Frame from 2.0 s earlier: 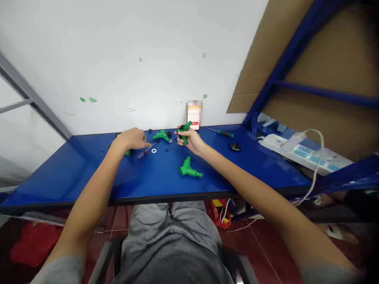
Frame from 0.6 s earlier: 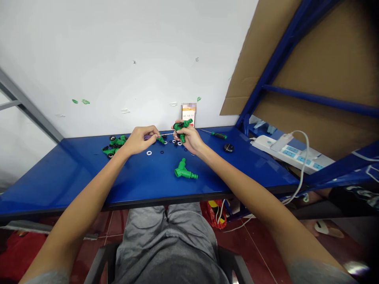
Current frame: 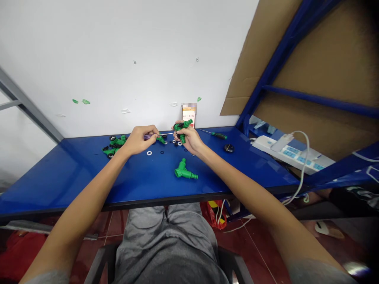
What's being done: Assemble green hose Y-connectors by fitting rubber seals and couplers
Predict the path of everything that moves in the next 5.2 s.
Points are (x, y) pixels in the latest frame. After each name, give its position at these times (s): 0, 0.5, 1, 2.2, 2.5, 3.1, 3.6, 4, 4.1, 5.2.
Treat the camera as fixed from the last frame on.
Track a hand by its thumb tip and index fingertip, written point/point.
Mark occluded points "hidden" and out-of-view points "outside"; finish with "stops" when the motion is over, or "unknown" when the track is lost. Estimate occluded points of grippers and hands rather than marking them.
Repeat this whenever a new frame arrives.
left hand: (156, 137)/(157, 139) (156, 138)/(157, 140) (164, 138)/(162, 140) (165, 138)/(163, 142) (164, 139)/(165, 141) (164, 139)/(165, 138) (160, 138)/(163, 144) (170, 139)/(168, 135) (168, 136)/(166, 132) (166, 135)/(168, 129)

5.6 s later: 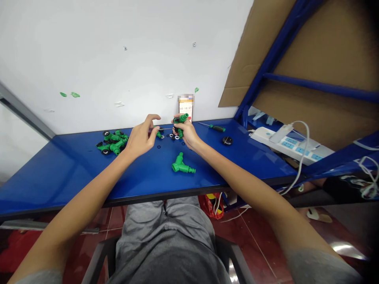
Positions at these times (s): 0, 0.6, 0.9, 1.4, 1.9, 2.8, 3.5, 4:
small screwdriver with red and blue handle: (158, 129) (158, 128) (158, 129) (159, 127) (159, 130) (161, 135) (161, 137) (159, 140)
left hand: (158, 128)/(160, 121) (157, 126)/(158, 120) (157, 125)/(158, 117) (159, 129)/(163, 120) (159, 129)/(162, 123) (163, 135)/(161, 145) (163, 140)/(162, 144) (167, 137)/(165, 147)
right hand: (173, 126)/(176, 117) (175, 126)/(176, 117) (175, 125)/(178, 114) (176, 125)/(178, 115) (176, 125)/(178, 115) (173, 126)/(175, 116) (170, 130)/(171, 120) (167, 131)/(169, 121)

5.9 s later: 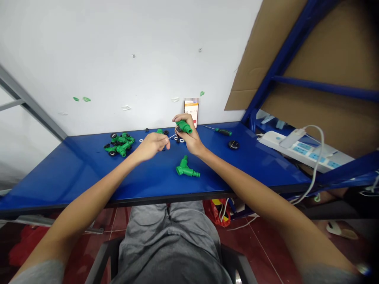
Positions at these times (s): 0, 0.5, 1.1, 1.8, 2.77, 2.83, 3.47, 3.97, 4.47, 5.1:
small screwdriver with red and blue handle: (166, 140) (163, 141) (167, 138) (163, 143) (164, 143) (165, 142) (159, 145) (164, 140) (160, 144) (165, 140)
left hand: (170, 141)/(167, 149) (171, 138)/(175, 142) (168, 137)/(170, 145) (172, 139)/(170, 145) (172, 141)/(171, 147) (171, 141)/(170, 148) (168, 145)/(171, 148) (165, 142)/(165, 147) (168, 142)/(171, 146) (163, 144)/(166, 144)

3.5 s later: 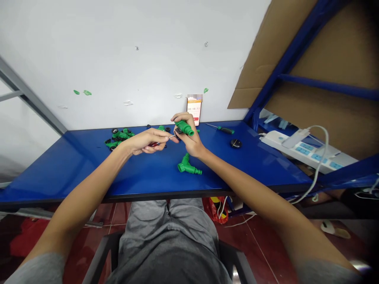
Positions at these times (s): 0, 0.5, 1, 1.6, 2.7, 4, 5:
small screwdriver with red and blue handle: (162, 141) (167, 137) (163, 140) (167, 137) (168, 138) (144, 145) hidden
left hand: (172, 141)/(174, 144) (167, 138)/(167, 143) (172, 139)/(174, 142) (166, 140)/(169, 141) (163, 143)/(168, 141) (147, 143)/(145, 143) (172, 137)/(171, 133)
right hand: (175, 131)/(176, 122) (175, 130)/(177, 121) (175, 129)/(176, 120) (175, 129)/(177, 120) (174, 131)/(176, 121) (187, 128)/(181, 119) (174, 132)/(171, 119)

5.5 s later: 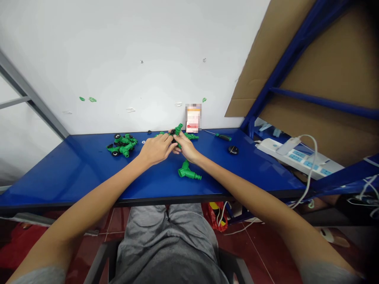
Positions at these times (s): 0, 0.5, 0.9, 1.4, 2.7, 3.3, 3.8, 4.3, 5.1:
green hose Y-connector: (177, 133) (177, 132) (177, 135) (177, 135) (179, 142) (179, 144) (179, 146) (179, 139) (178, 137)
left hand: (174, 144)/(170, 143) (175, 139)/(170, 149) (180, 139)/(168, 147) (173, 145)/(171, 144) (174, 143)/(177, 135) (177, 144)/(178, 138) (175, 145)/(176, 140) (173, 141)/(175, 132) (175, 141)/(174, 134)
right hand: (170, 136)/(168, 129) (172, 131)/(171, 131) (180, 130)/(172, 132) (180, 126)/(171, 132) (176, 128)/(173, 141) (175, 131)/(173, 144) (174, 132)/(172, 147) (176, 127)/(175, 139) (179, 127)/(174, 140)

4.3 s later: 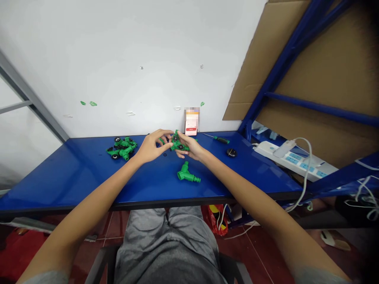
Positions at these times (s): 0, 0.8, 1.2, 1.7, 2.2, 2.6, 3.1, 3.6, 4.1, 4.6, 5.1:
green hose Y-connector: (178, 143) (177, 141) (165, 136) (167, 137) (183, 135) (181, 138) (173, 144) stops
small black rubber O-ring: (165, 155) (165, 155) (165, 155) (165, 155) (165, 155) (163, 146) (160, 134) (167, 139) (166, 139) hidden hidden
left hand: (172, 144)/(174, 135) (174, 144)/(173, 138) (162, 144)/(162, 137) (174, 145)/(165, 144) (156, 139)/(156, 143) (164, 156)/(167, 156) (162, 134)/(159, 135) (171, 139)/(166, 139) (170, 140)/(166, 138) (168, 140)/(167, 138) (168, 143)/(167, 139)
right hand: (175, 131)/(174, 142) (177, 131)/(173, 143) (171, 142)/(171, 139) (173, 137)/(172, 135) (186, 123)/(181, 131) (176, 136)/(176, 135) (169, 148)/(166, 143) (168, 148)/(167, 145) (168, 148)/(168, 145) (169, 149)/(166, 145) (171, 149)/(166, 141)

